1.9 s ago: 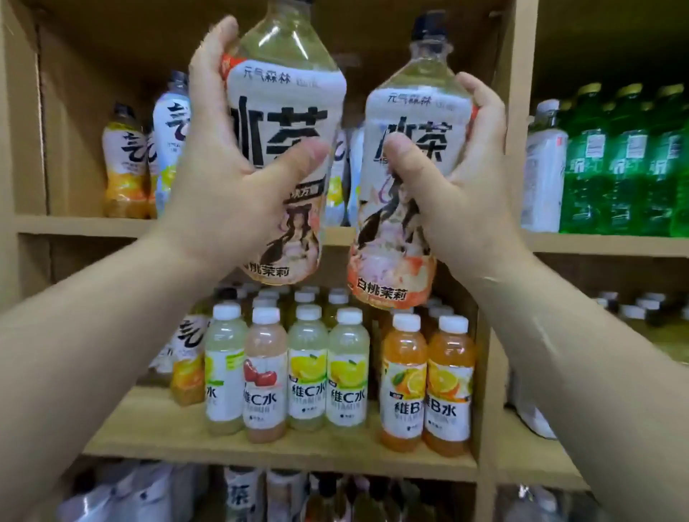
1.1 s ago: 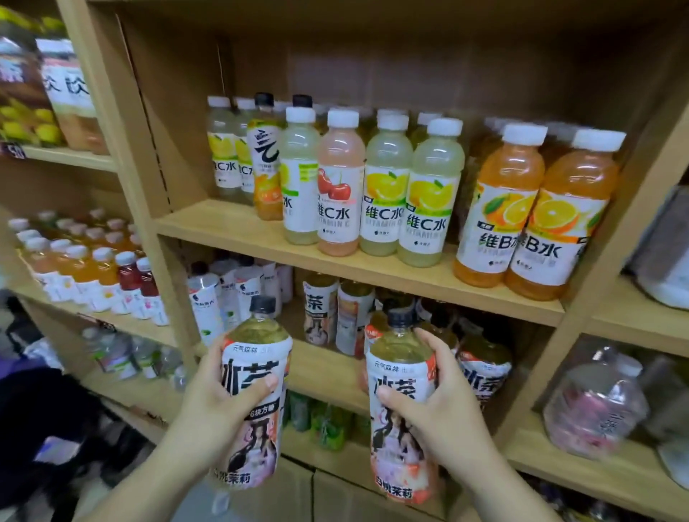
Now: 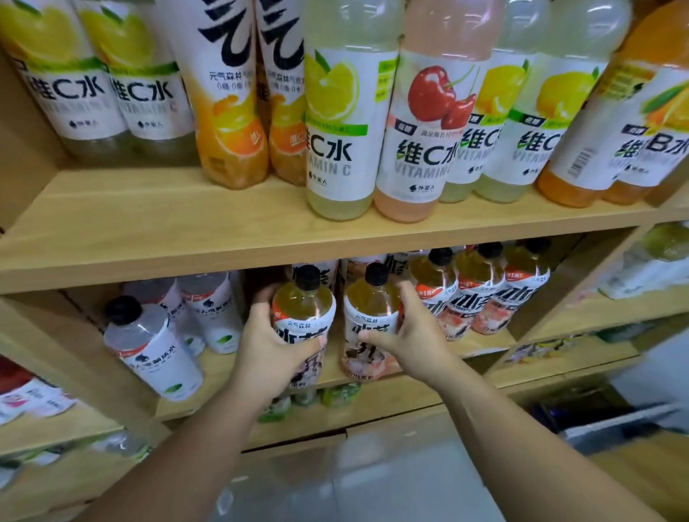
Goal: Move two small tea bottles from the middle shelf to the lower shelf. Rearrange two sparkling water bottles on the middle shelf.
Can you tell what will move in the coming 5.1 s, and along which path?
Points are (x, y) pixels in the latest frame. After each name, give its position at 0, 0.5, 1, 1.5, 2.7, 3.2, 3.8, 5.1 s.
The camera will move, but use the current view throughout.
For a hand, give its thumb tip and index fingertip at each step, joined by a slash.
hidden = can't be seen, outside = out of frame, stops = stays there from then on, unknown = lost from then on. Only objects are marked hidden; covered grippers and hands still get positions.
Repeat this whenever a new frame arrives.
peach iced tea bottle with black cap: (301, 328) (296, 333) (317, 315) (322, 308) (328, 309) (328, 309) (328, 309) hidden
peach iced tea bottle with black cap: (369, 321) (376, 327) (371, 306) (376, 303) (385, 304) (385, 304) (385, 304) hidden
orange sparkling water bottle: (221, 75) (221, 75) (221, 75) (221, 75) (221, 75) (221, 75) (215, 58) hidden
orange sparkling water bottle: (284, 81) (284, 81) (284, 81) (284, 81) (284, 81) (284, 81) (290, 38) hidden
left hand: (323, 340)/(288, 291) (313, 364)/(287, 315) (329, 346)/(308, 316) (326, 338)/(304, 303) (317, 264)/(293, 240) (230, 11)/outside (252, 55)/outside unknown
right hand: (356, 333)/(378, 295) (371, 350)/(405, 294) (368, 339)/(377, 335) (384, 325)/(406, 317) (477, 257)/(454, 245) outside outside unknown

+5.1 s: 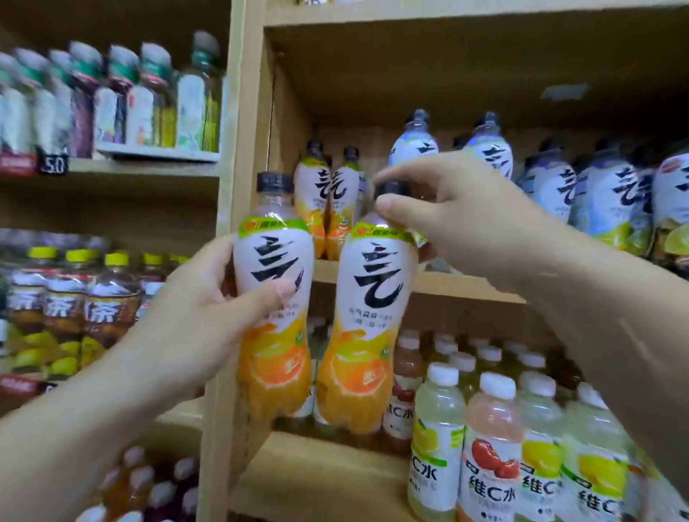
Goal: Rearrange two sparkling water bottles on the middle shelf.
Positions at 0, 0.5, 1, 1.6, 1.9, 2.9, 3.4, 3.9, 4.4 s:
orange sparkling water bottle: (273, 299) (284, 176) (290, 181) (291, 183) (294, 184) (297, 190) stops
orange sparkling water bottle: (366, 310) (372, 176) (343, 187) (342, 185) (341, 185) (341, 196) stops
pale blue lemon sparkling water bottle: (413, 156) (413, 156) (413, 156) (413, 156) (413, 156) (413, 156) (413, 156) (413, 156) (415, 195)
pale blue lemon sparkling water bottle: (488, 153) (488, 153) (488, 153) (488, 153) (488, 153) (488, 153) (488, 153) (488, 153) (480, 197)
left hand: (294, 292)/(285, 252) (303, 158)/(288, 137) (305, 186)/(273, 151) (300, 215)/(268, 157) (305, 227)/(278, 191) (297, 228)/(285, 197) (286, 232)/(283, 216) (338, 215)/(325, 186) (422, 238)/(402, 212)
right hand: (377, 194)/(367, 190) (372, 76)/(376, 73) (347, 95)/(336, 83) (331, 204)/(374, 161) (326, 212)/(345, 225) (340, 235)/(350, 233) (350, 237)/(356, 236) (389, 193)/(392, 189) (456, 242)/(481, 233)

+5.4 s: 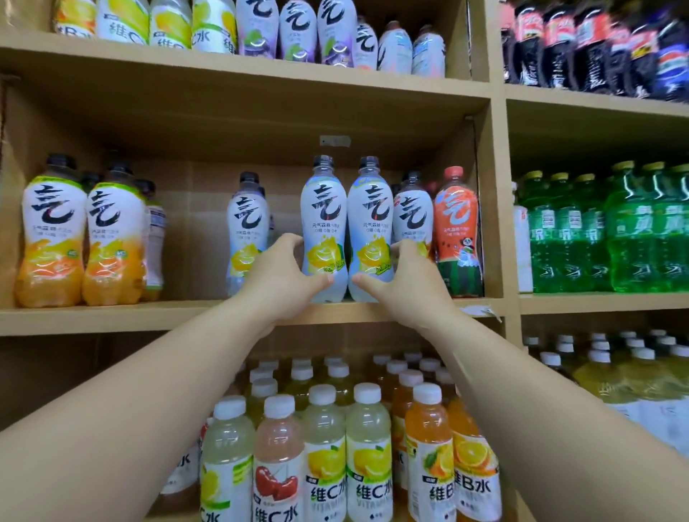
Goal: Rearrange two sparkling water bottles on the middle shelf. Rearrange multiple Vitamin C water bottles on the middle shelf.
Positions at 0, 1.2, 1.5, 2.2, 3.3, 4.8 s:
pale blue lemon sparkling water bottle: (324, 228) (339, 232) (330, 279) stops
pale blue lemon sparkling water bottle: (370, 228) (381, 231) (380, 244) stops
lemon Vitamin C water bottle: (227, 468) (227, 468) (227, 468) (228, 478) (107, 498) (83, 468)
lemon Vitamin C water bottle: (368, 454) (368, 454) (368, 454) (369, 456) (308, 485) (140, 459)
left hand: (333, 272)/(308, 242) (341, 277)/(312, 231) (249, 383)/(235, 356) (245, 497)/(230, 454) outside/(90, 504) outside/(36, 505)
right hand: (354, 273)/(385, 254) (381, 279)/(398, 256) (369, 375)/(373, 362) (345, 445)/(397, 391) outside/(340, 434) outside/(147, 481)

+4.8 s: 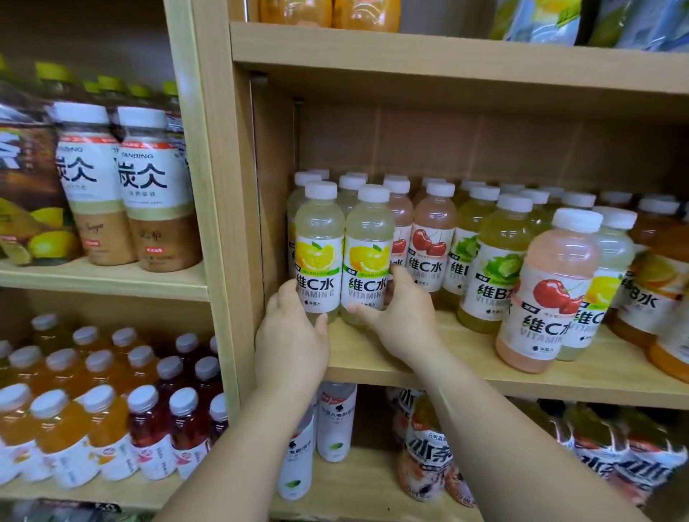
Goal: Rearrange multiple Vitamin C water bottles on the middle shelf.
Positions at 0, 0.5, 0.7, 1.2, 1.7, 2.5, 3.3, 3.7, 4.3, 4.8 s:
lemon Vitamin C water bottle: (320, 254) (302, 250) stops
lemon Vitamin C water bottle: (367, 256) (350, 252) stops
cherry Vitamin C water bottle: (549, 293) (549, 293) (549, 293) (549, 293) (546, 291) (417, 264) (407, 255) stops
lemon Vitamin C water bottle: (599, 285) (599, 285) (599, 285) (599, 285) (586, 286) (571, 285) (574, 288) (572, 289) (575, 291) (516, 300)
green lime Vitamin B water bottle: (497, 265) (497, 265) (497, 265) (497, 265) (497, 265) (497, 265) (497, 265) (502, 263) (472, 261) (479, 260)
left hand: (321, 312)/(293, 277) (322, 324)/(294, 284) (324, 320)/(292, 283) (383, 319)/(358, 279) (565, 347)/(513, 283) (425, 306)/(406, 266) (422, 300)/(380, 246) (522, 293)/(474, 252) (485, 288)/(454, 266) (456, 322)/(452, 293)
right hand: (345, 308)/(373, 276) (345, 302)/(358, 275) (344, 302)/(359, 277) (462, 311)/(464, 295) (569, 319)/(604, 289) (562, 327)/(577, 290) (564, 332)/(574, 289) (570, 332)/(579, 288) (575, 333)/(583, 289) (516, 350)/(517, 301)

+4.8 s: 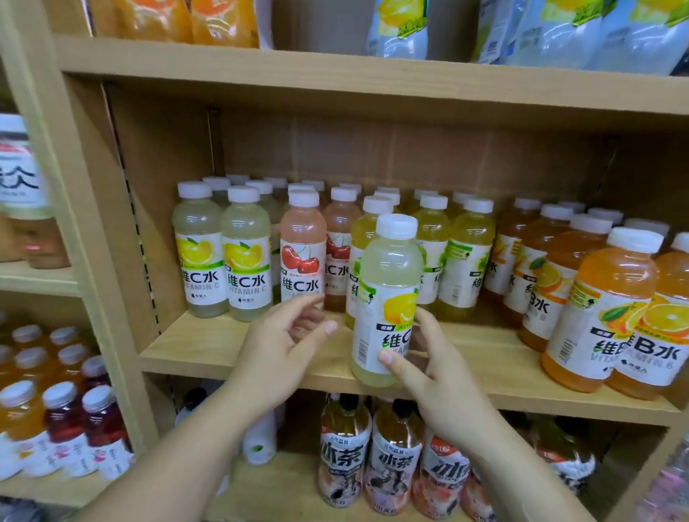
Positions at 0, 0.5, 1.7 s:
lemon Vitamin C water bottle: (386, 301) (228, 274) (157, 266)
left hand: (331, 323)/(327, 294) (222, 307)/(206, 264) (153, 324)/(153, 275)
right hand: (379, 350)/(391, 302) (228, 321)/(254, 284) (166, 335)/(206, 299)

